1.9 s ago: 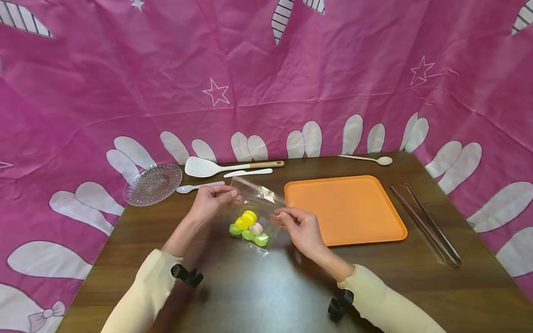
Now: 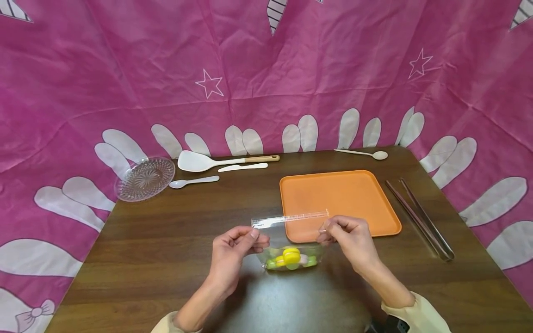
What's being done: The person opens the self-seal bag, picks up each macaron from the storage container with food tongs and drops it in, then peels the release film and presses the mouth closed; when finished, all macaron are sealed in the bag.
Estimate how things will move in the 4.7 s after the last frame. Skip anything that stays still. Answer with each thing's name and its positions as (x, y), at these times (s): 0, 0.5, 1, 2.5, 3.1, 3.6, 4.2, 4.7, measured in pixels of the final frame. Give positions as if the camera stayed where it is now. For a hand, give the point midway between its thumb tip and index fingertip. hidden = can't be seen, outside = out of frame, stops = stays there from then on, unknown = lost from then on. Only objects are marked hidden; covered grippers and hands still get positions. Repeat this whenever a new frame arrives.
clear self-seal bag of macarons: (290, 247) (289, 248) (275, 260) (287, 248) stops
thin clear release film strip: (290, 218) (287, 220) hidden (279, 219) (313, 201) (339, 189) (377, 177) (414, 213)
right hand: (321, 227) (315, 221) (257, 227) (285, 203) (335, 177) (362, 171) (407, 161) (431, 192)

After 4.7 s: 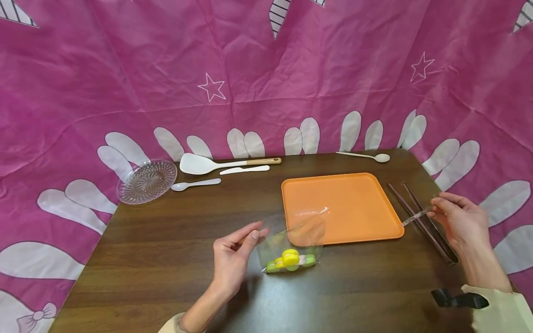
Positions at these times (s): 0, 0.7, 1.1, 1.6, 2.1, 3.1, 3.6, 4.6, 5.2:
thin clear release film strip: (416, 216) (424, 219) (435, 221) (436, 219) (445, 215) hidden hidden (438, 233) (434, 205)
right hand: (434, 195) (441, 210) (461, 200) (454, 209) (471, 184) unknown

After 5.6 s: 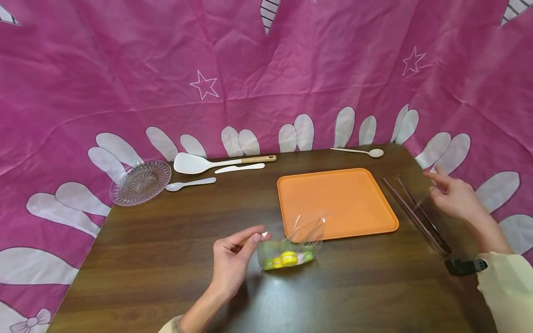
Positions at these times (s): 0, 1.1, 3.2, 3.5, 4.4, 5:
thin clear release film strip: (420, 202) (415, 202) (434, 208) hidden hidden (435, 220)

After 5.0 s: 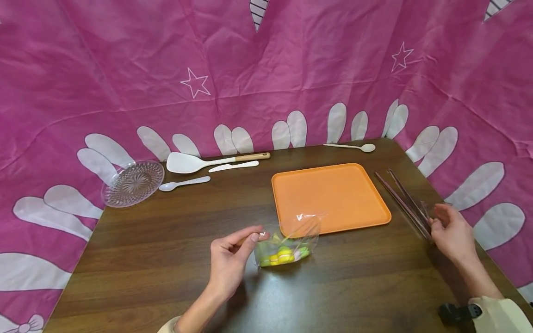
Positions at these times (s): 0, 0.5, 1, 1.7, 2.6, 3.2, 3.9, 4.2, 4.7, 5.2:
left hand: (258, 233) (258, 232) (255, 231) (247, 227) (249, 226) (250, 226) (250, 232) (251, 233) (254, 229) (265, 233)
right hand: (436, 212) (428, 198) (311, 222) (311, 221) (314, 217) (312, 217) (319, 221) stops

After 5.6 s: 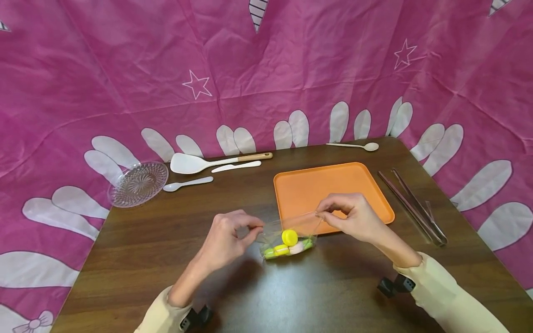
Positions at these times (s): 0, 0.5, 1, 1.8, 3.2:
clear self-seal bag of macarons: (289, 239) (286, 240) (284, 240) (282, 239) (265, 215)
left hand: (260, 230) (265, 227) (263, 229) (276, 226) (231, 201)
right hand: (316, 215) (287, 223) (286, 226) (298, 222) (288, 193)

